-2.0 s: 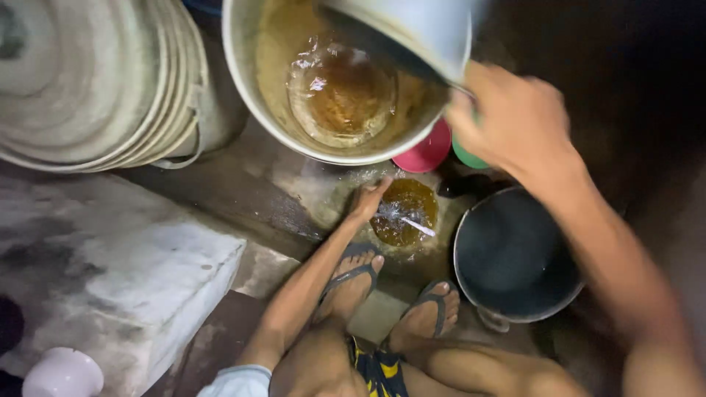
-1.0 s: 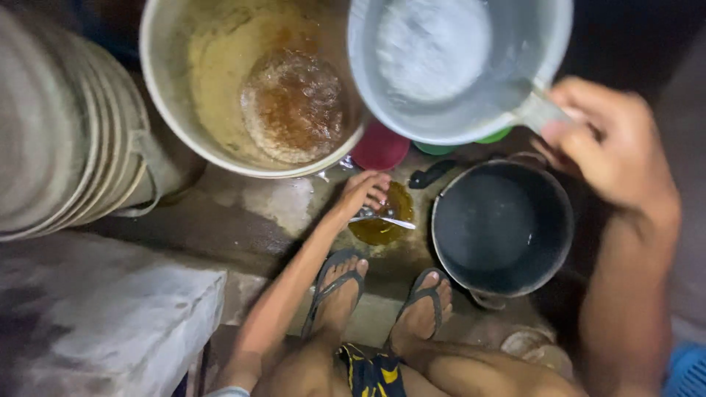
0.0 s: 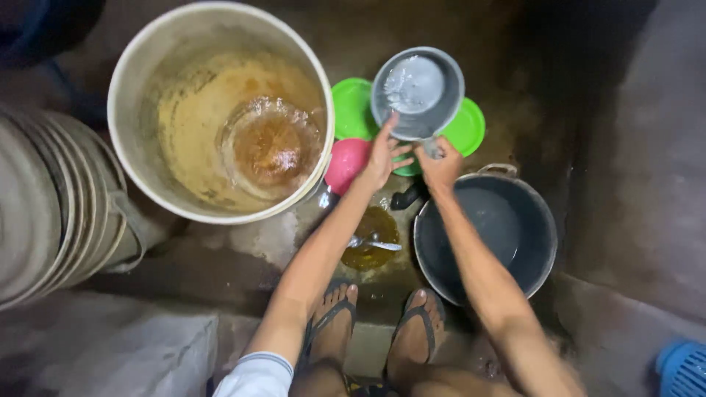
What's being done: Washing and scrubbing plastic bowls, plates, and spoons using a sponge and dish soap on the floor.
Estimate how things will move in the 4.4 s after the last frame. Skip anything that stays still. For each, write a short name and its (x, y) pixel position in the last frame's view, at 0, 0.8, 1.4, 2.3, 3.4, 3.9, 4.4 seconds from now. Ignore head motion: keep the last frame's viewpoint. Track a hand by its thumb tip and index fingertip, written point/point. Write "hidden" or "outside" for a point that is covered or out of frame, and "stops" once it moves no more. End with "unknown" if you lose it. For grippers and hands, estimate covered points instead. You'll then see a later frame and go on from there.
gray plastic water dipper: (417, 93) (390, 121) (201, 65) (277, 74) (475, 114) (490, 122) (436, 156)
left hand: (388, 117)/(396, 124) (421, 115)/(426, 114) (387, 195)/(388, 192) (382, 197)/(384, 193) (418, 125)/(420, 118) (425, 142)/(426, 132) (386, 165)/(396, 166)
right hand: (421, 146)/(431, 150) (416, 132)/(418, 122) (280, 130)/(263, 98) (339, 93)/(326, 92) (486, 152)/(493, 145) (501, 167)/(509, 158) (461, 222)/(464, 204)

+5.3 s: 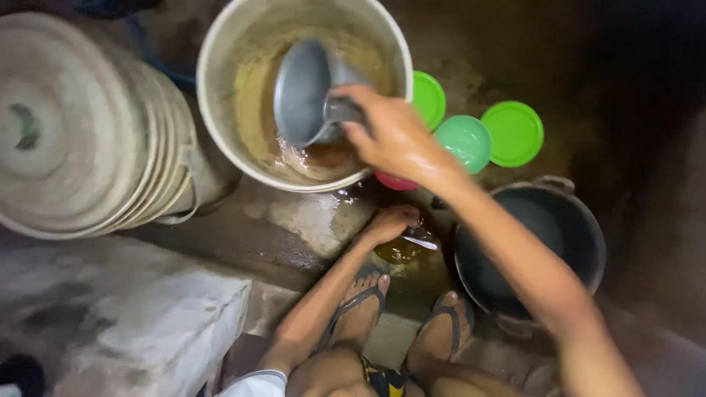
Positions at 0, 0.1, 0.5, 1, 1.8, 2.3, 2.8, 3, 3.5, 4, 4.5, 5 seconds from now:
gray plastic water dipper: (314, 94) (317, 103) (318, 122) stops
left hand: (417, 220)/(416, 221) (418, 220)/(420, 214) (411, 220)/(416, 217) (380, 204)/(382, 201) (550, 274)/(563, 250) outside outside outside outside outside unknown
right hand: (346, 128)/(335, 91) (325, 122)/(321, 91) (463, 215)/(449, 197) (523, 338)/(526, 327) outside outside outside outside outside outside outside outside

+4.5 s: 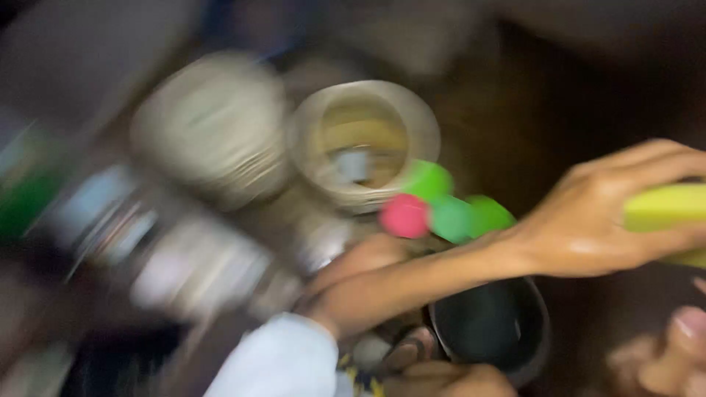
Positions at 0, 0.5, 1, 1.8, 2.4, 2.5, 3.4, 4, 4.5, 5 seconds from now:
yellow sponge: (667, 215) (122, 365) (123, 324) (601, 342) outside outside outside outside (613, 379) outside
dish soap bottle with green cap: hidden (39, 330) (142, 249) outside outside outside outside outside outside (666, 380)
left hand: (686, 235)/(696, 183) (129, 371)/(91, 364) (110, 353)/(56, 344) (604, 344)/(636, 324) outside outside outside outside (614, 372)/(623, 346) outside
right hand: (646, 299)/(695, 289) (143, 267)/(118, 241) (179, 250)/(170, 227) outside outside outside outside outside outside outside/(697, 381)

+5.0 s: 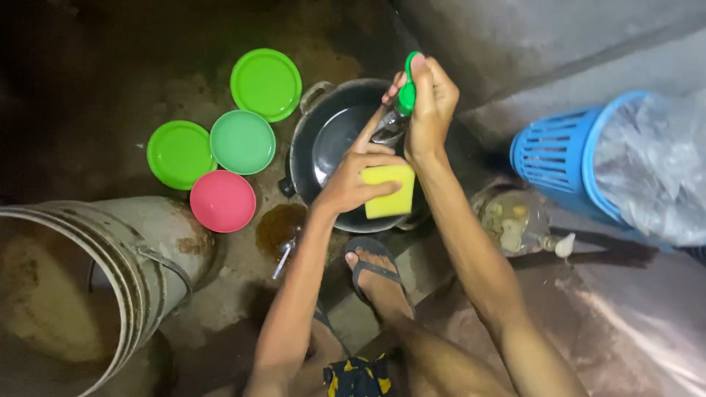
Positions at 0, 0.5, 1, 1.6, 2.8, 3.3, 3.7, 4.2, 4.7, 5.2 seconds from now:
yellow sponge: (388, 190) (379, 163) (373, 171) (340, 135) (318, 131) (320, 130) (310, 132) (333, 140) (429, 211) (435, 218)
dish soap bottle with green cap: (394, 119) (359, 117) (373, 136) (392, 42) (374, 98) (414, 66) (395, 108) (468, 252) (471, 243) (475, 241)
left hand: (395, 187)/(405, 162) (382, 152)/(383, 136) (368, 164)/(364, 126) (321, 135)/(309, 123) (298, 128)/(291, 119) (302, 128)/(293, 120) (292, 132)/(288, 124) (314, 134)/(311, 125) (422, 201)/(418, 184) (430, 207)/(426, 190)
right hand: (421, 60)/(407, 85) (395, 108)/(358, 102) (418, 121)/(374, 108) (420, 24)/outside (422, 50)/(404, 56) (450, 41)/(436, 45) (445, 67)/(418, 82) (479, 227)/(438, 230) (484, 231)/(446, 228) (488, 228)/(453, 227)

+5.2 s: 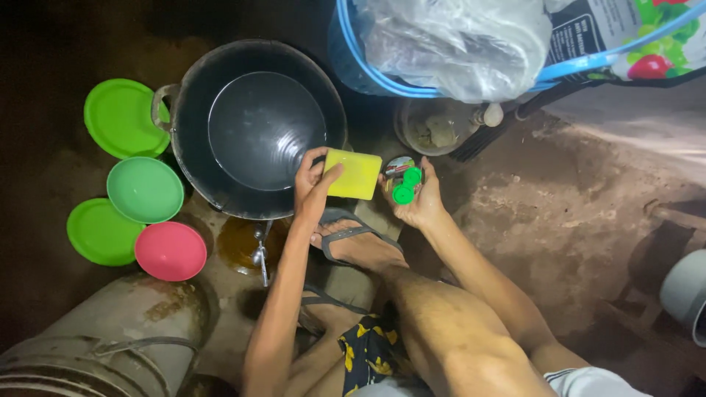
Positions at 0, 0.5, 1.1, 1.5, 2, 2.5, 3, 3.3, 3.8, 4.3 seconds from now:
yellow sponge: (352, 174) (364, 171) (353, 170) (226, 175) (165, 233) (211, 203) (214, 218) (222, 215) stops
pair of metal spoons: (260, 250) (260, 250) (260, 250) (260, 250) (260, 250) (260, 250) (260, 250) (257, 237) (213, 274) (218, 305)
left hand: (339, 167)/(331, 150) (354, 165)/(346, 146) (341, 164)/(334, 147) (215, 170)/(203, 157) (149, 236)/(163, 222) (206, 231)/(232, 234) (253, 261)/(243, 253) (263, 240)/(253, 233) (225, 269)/(234, 263) (233, 285)/(233, 294)
right hand: (425, 156)/(389, 171) (424, 163)/(389, 175) (404, 197)/(388, 209) (242, 199)/(237, 187) (130, 249)/(138, 244) (187, 188)/(205, 199) (177, 191)/(203, 207) (184, 189)/(209, 203) (181, 191)/(207, 203) (181, 198)/(206, 208)

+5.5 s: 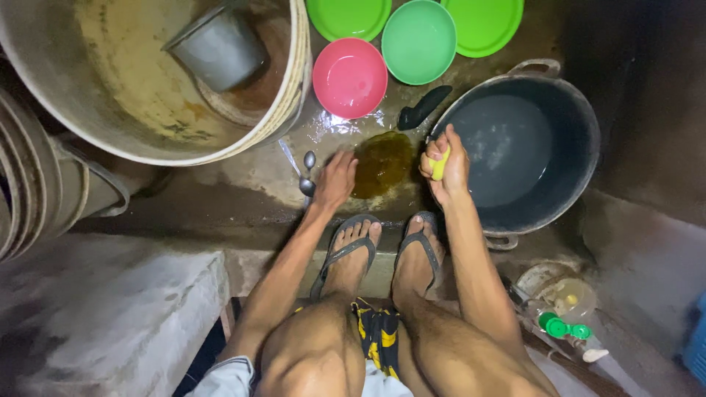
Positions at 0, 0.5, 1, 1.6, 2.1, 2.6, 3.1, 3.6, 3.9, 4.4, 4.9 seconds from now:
yellow sponge: (439, 164) (432, 156) (414, 140) (378, 153) (352, 160) (401, 148) (373, 157) (367, 159) (363, 134) (376, 157) hidden
translucent amber plate: (381, 165) (372, 162) (392, 156) (383, 150) (381, 151) (371, 157) (387, 134) (363, 122) (393, 141) (372, 142) (381, 160)
left hand: (355, 162)/(353, 154) (339, 168)/(340, 160) (365, 160)/(362, 137) (346, 155)/(346, 140) (349, 171)/(354, 152) (351, 166)/(353, 146) (357, 147)/(362, 143) (334, 136)/(341, 141) (363, 166)/(367, 154) (353, 170)/(356, 153) (353, 176)/(352, 170)
right hand: (453, 126)/(445, 151) (441, 132)/(434, 134) (404, 133)/(424, 124) (369, 151)/(370, 141) (345, 162)/(346, 150) (402, 134)/(401, 122) (377, 148)/(375, 141) (372, 154)/(372, 145) (363, 125)/(364, 111) (369, 155)/(365, 145) (376, 143)/(381, 137)

